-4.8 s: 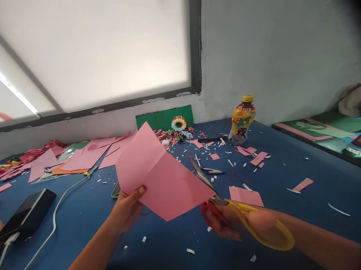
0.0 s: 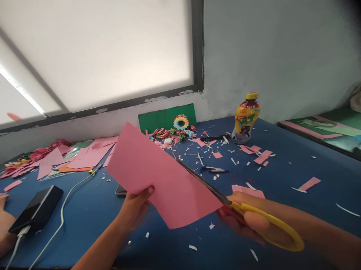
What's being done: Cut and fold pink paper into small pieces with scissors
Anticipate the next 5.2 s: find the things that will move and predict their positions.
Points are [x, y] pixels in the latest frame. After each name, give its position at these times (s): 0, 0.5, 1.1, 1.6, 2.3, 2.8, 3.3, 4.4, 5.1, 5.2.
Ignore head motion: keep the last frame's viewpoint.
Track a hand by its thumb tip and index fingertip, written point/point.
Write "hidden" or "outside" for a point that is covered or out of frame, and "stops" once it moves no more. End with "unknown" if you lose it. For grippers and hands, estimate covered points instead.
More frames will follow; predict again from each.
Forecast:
folded pink paper sheet: [161, 178] [156, 174] [164, 176] [177, 171] [190, 190] [185, 217] [187, 201] [183, 209] stops
red and yellow scissors: hidden [237, 170] [230, 197] stops
left hand: [151, 184]/[152, 171] [147, 182]/[146, 168] [156, 181]/[153, 167] [141, 174]/[151, 172] [177, 192]/[165, 162] [170, 199]/[162, 172] [164, 181]/[162, 175] [188, 215]/[188, 191] [175, 225]/[186, 208] [170, 228]/[185, 214]

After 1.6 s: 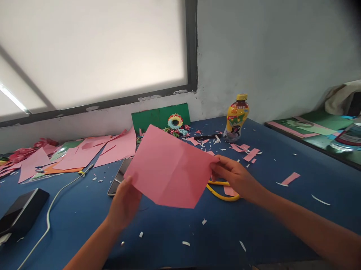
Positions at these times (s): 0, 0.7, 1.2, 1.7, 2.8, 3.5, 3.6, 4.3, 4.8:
folded pink paper sheet: [170, 170] [183, 188] [178, 214] [180, 199] [177, 207] [175, 206] [176, 207] [172, 210] [173, 217]
left hand: [134, 173]/[145, 171] [170, 190]/[158, 160] [164, 197]/[156, 171] [158, 180]/[156, 174] [181, 213]/[181, 189] [169, 222]/[180, 206] [164, 226]/[179, 212] [177, 187]/[175, 183] [175, 172]/[173, 178]
right hand: [209, 163]/[208, 170] [190, 169]/[204, 174] [188, 172]/[203, 178] [193, 165]/[201, 171] [199, 184]/[204, 184] [184, 199]/[179, 180] [187, 196]/[183, 175] [196, 185]/[190, 173] [197, 165]/[205, 182]

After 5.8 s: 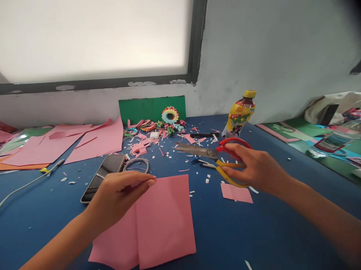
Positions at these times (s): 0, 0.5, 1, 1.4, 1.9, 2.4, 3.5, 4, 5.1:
folded pink paper sheet: [148, 223] [140, 234] [139, 233] [139, 232] [138, 231] [138, 232] [140, 229] [142, 231] [141, 233]
red and yellow scissors: [219, 156] [227, 177] [226, 179] [226, 178] [226, 178] [228, 177] [225, 177] [225, 178] [221, 183]
left hand: [151, 183]/[155, 183] [151, 190]/[153, 188] [148, 188]/[151, 188] [147, 189]/[152, 189] [144, 188]/[151, 191] [144, 189]/[151, 191] [146, 191]/[154, 197] [147, 192]/[155, 192] [150, 199]/[155, 196]
right hand: [222, 165]/[222, 149] [233, 183]/[232, 171] [234, 183]/[233, 172] [235, 183]/[233, 170] [237, 184]/[234, 173] [235, 181]/[235, 169] [235, 181]/[231, 170] [235, 182]/[232, 170] [231, 185]/[228, 173]

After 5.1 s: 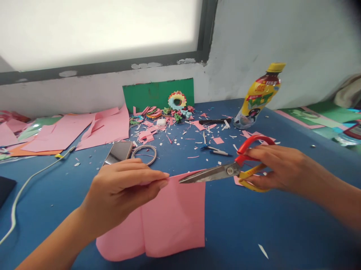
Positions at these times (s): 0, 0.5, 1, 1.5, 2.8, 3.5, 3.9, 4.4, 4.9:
folded pink paper sheet: [153, 218] [161, 209] [164, 192] [164, 196] [175, 191] [173, 220] stops
red and yellow scissors: [236, 170] [242, 139] [220, 155] [215, 164] [219, 160] [218, 159] [217, 160] [214, 154] [217, 154]
left hand: [160, 184]/[166, 181] [161, 191]/[167, 193] [157, 199]/[160, 206] [152, 193]/[164, 191] [185, 214]/[189, 200] [188, 186]/[193, 179] [198, 198]/[204, 181] [213, 248]/[206, 181] [203, 228]/[194, 182]
right hand: [249, 172]/[245, 159] [245, 150]/[250, 135] [226, 162]/[225, 151] [222, 169]/[216, 159] [225, 166]/[220, 156] [225, 165]/[221, 156] [223, 166]/[218, 155] [219, 159]/[216, 150] [205, 194]/[191, 176]

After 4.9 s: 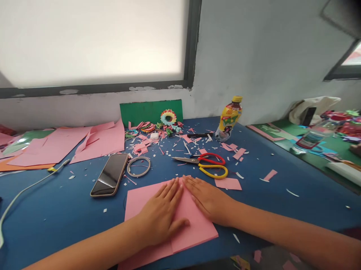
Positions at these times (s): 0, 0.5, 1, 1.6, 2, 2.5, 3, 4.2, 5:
folded pink paper sheet: [166, 220] [167, 222] [166, 221] [129, 119] [197, 219] [197, 215] [197, 215] [197, 216] [196, 208]
small patterned pink paper strip: hidden hidden hidden hidden hidden [128, 159] [117, 157] [146, 140] [182, 153]
left hand: [192, 223]/[184, 187] [178, 249]/[171, 194] [168, 192]/[162, 188] [116, 126]/[122, 128] [168, 204]/[164, 195] [132, 164]/[128, 152] [117, 160]/[113, 156] [147, 144]/[146, 150] [175, 195]/[175, 183]
right hand: [193, 197]/[181, 183] [192, 198]/[181, 182] [191, 202]/[182, 182] [205, 165]/[198, 159] [195, 192]/[186, 180] [192, 207]/[181, 190] [192, 206]/[182, 190] [190, 195]/[183, 186] [184, 147]/[184, 146]

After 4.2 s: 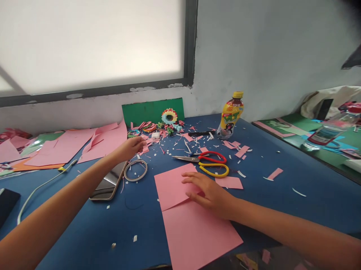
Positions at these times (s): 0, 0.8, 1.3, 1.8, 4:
folded pink paper sheet: [193, 214] [193, 206] [188, 203] [178, 190] [166, 174]
small patterned pink paper strip: [146, 140] [179, 152] [162, 176] [158, 177] [157, 173]
left hand: [147, 143]/[147, 150] [173, 194]/[173, 181] [173, 207]/[183, 200] [161, 198]/[165, 190] [157, 189]/[164, 188]
right hand: [187, 194]/[181, 184] [181, 146]/[181, 145] [165, 177]/[157, 176] [162, 176]/[156, 178] [162, 167]/[160, 175]

